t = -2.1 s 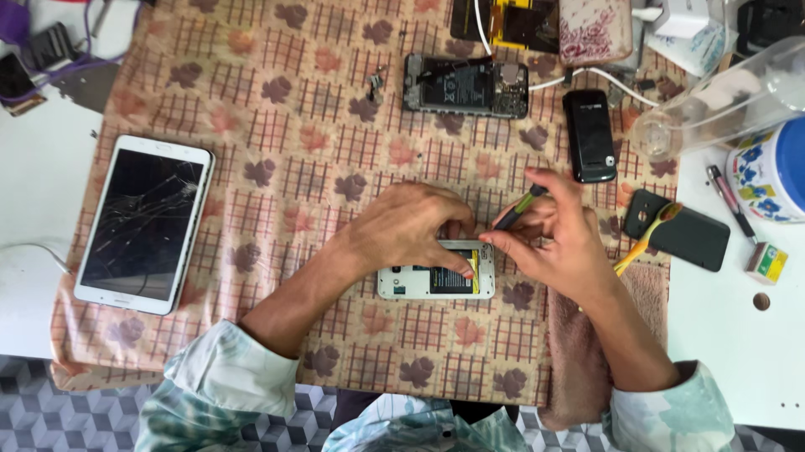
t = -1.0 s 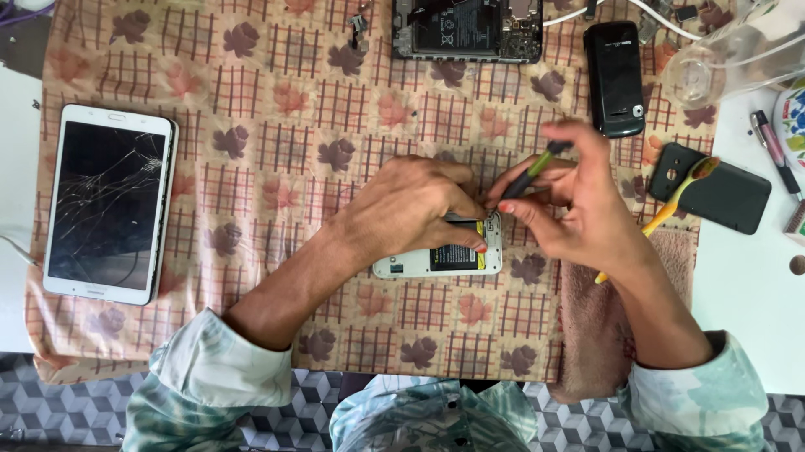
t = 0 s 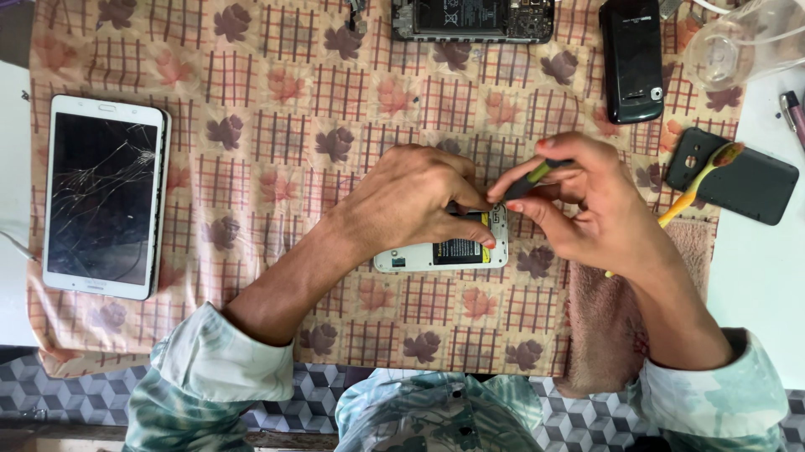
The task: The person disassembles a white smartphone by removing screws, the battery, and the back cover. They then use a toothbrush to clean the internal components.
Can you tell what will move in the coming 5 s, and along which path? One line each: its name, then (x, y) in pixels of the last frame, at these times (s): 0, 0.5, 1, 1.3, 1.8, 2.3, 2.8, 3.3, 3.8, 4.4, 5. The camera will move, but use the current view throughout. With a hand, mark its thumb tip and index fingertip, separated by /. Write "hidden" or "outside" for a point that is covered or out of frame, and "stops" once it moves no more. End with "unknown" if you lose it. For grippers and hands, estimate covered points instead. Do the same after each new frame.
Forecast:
green and black screwdriver: (531, 180) (532, 181) (537, 171) (538, 178) (540, 173) (541, 174) (540, 182) (535, 185) (540, 180) (536, 186) (562, 162)
left hand: (478, 242)/(475, 215) (479, 247)/(477, 214) (480, 243)/(481, 212) (479, 242)/(478, 212) (478, 243)/(481, 211) (480, 242)/(482, 210) (480, 246)/(479, 215) (483, 244)/(485, 214) (480, 245)/(481, 216) (484, 246)/(481, 212) (483, 252)/(484, 201)
right hand: (515, 209)/(533, 143) (512, 211)/(544, 141) (518, 203)/(553, 130) (517, 210)/(555, 143) (519, 198)/(560, 123) (518, 198)/(555, 131) (516, 205)/(546, 133) (513, 215)/(549, 148) (523, 202)/(557, 138) (512, 214)/(554, 153) (532, 187)/(605, 104)

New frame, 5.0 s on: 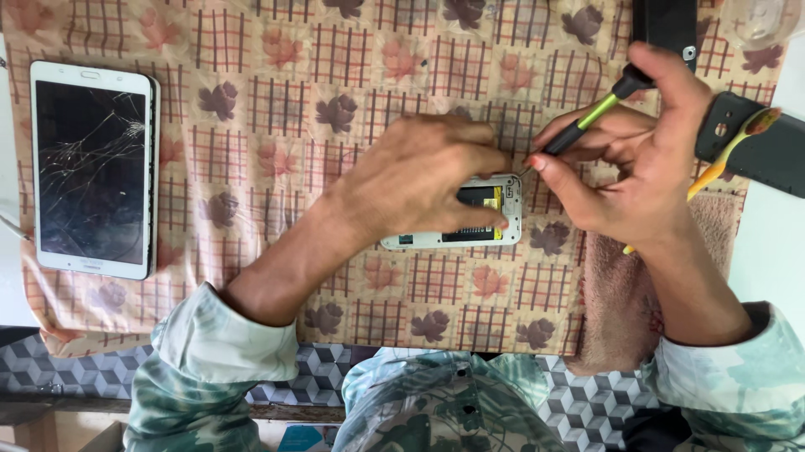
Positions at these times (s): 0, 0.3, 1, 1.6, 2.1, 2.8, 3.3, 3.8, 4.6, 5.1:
green and black screwdriver: (584, 123) (575, 126) (577, 129) (503, 134) (505, 132) (486, 167) (482, 154) (480, 155) (471, 153) (481, 144)
left hand: (491, 224)/(493, 169) (486, 234)/(491, 170) (472, 231)/(487, 160) (388, 233)/(426, 175) (402, 234)/(418, 180) (426, 161)/(408, 177) (430, 145)/(396, 176) (434, 151)/(420, 161) (406, 229)/(424, 173) (354, 65)/(375, 13)
right hand: (547, 152)/(640, 52) (538, 160)/(625, 66) (544, 159)/(631, 72) (475, 164)/(549, 78) (483, 152)/(550, 75) (461, 197)/(504, 135) (459, 183)/(504, 121) (467, 185)/(489, 128) (458, 184)/(475, 125) (467, 175)/(492, 106)

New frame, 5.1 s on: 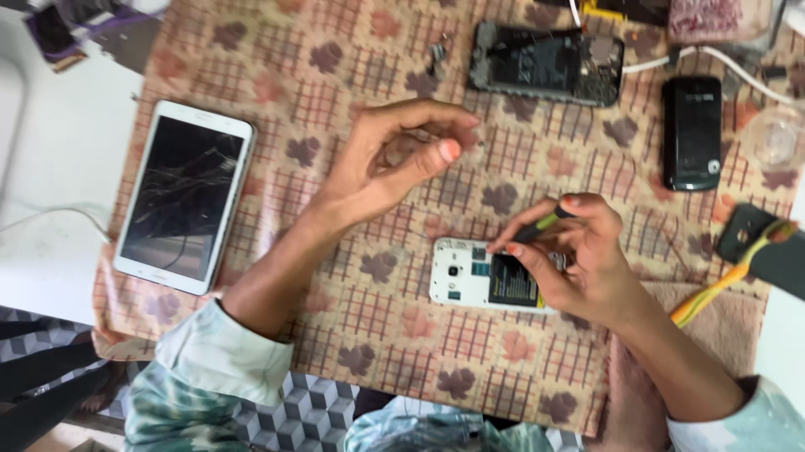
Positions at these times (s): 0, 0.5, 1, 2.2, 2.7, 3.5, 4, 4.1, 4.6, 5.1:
left hand: (455, 155)/(470, 122) (491, 226)/(502, 207) (487, 275)/(534, 158) (482, 274)/(522, 183) (480, 273)/(520, 188) (479, 273)/(519, 189) (477, 272)/(516, 191) (483, 274)/(523, 187) stops
right hand: (518, 250)/(552, 199) (507, 252)/(558, 182) (519, 248)/(551, 199) (511, 249)/(544, 193) (500, 252)/(538, 195) (515, 238)/(554, 174) (508, 246)/(554, 192) (517, 246)/(556, 190) (523, 244)/(547, 191) (523, 244)/(552, 181)

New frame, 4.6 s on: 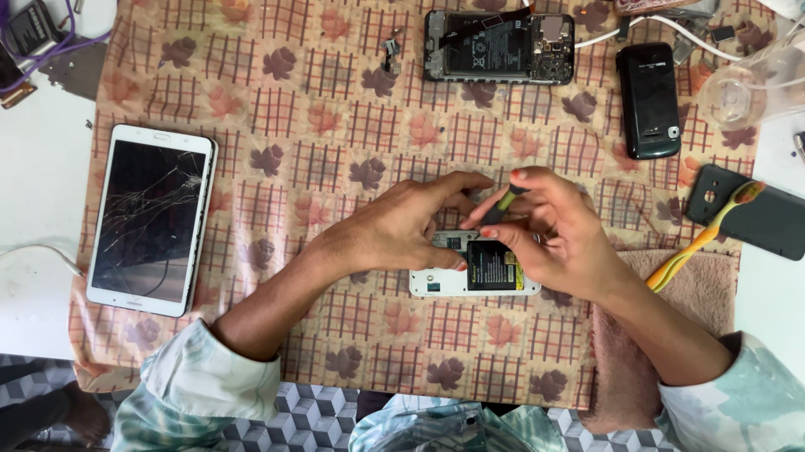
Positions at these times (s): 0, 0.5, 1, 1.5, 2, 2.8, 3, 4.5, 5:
left hand: (461, 270)/(485, 180) (457, 270)/(486, 181) (456, 271)/(487, 176) (453, 271)/(484, 177) (454, 268)/(484, 175) (461, 230)/(489, 186) (464, 232)/(487, 190) (461, 249)/(468, 234) (458, 247)/(470, 227)
right hand: (491, 235)/(504, 180) (491, 235)/(508, 169) (488, 232)/(520, 167) (490, 222)/(527, 150) (490, 226)/(523, 155) (496, 227)/(520, 159) (486, 250)/(517, 179) (487, 230)/(525, 176) (483, 228)/(520, 173)

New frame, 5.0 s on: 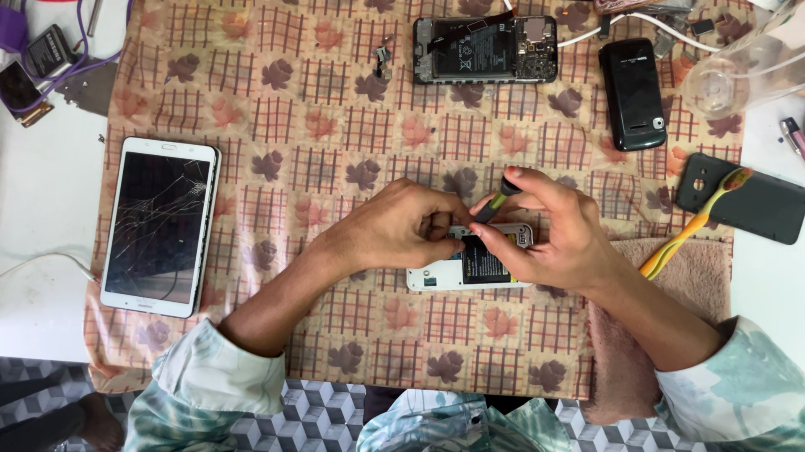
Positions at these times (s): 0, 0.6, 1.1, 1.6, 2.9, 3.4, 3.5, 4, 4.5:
green and black screwdriver: (492, 207) (503, 204) (507, 200) (546, 175) (445, 214) (438, 222) (433, 223) (414, 217) (412, 222)
left hand: (456, 249)/(466, 229) (459, 250)/(462, 235) (456, 240)/(463, 231) (439, 193)/(454, 192) (395, 255)/(410, 231) (396, 254)/(411, 230) (398, 255)/(413, 229) (395, 254)/(408, 231) (398, 255)/(403, 225)
right hand: (478, 229)/(510, 174) (486, 224)/(539, 166) (488, 224)/(543, 162) (517, 194)/(603, 135) (436, 232)/(464, 186) (432, 239)/(454, 195) (428, 242)/(446, 198) (415, 233)/(419, 184) (404, 247)/(406, 200)

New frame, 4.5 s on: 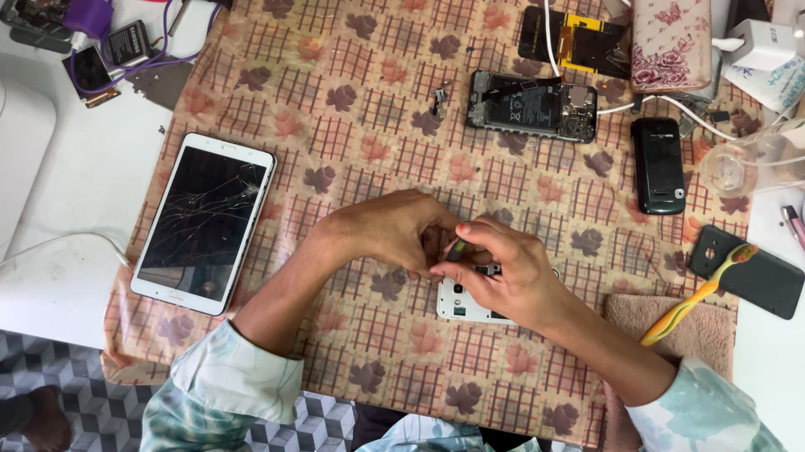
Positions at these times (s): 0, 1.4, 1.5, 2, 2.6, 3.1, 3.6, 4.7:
green and black screwdriver: (457, 250) (459, 244) (461, 243) (460, 242) (458, 241) (462, 235) stops
right hand: (441, 273)/(459, 228) (461, 267)/(467, 217) (453, 280)/(468, 218) (446, 266)/(455, 210) (456, 264)/(459, 218) (453, 263)/(471, 206) (443, 266)/(464, 208) (455, 260)/(467, 203)

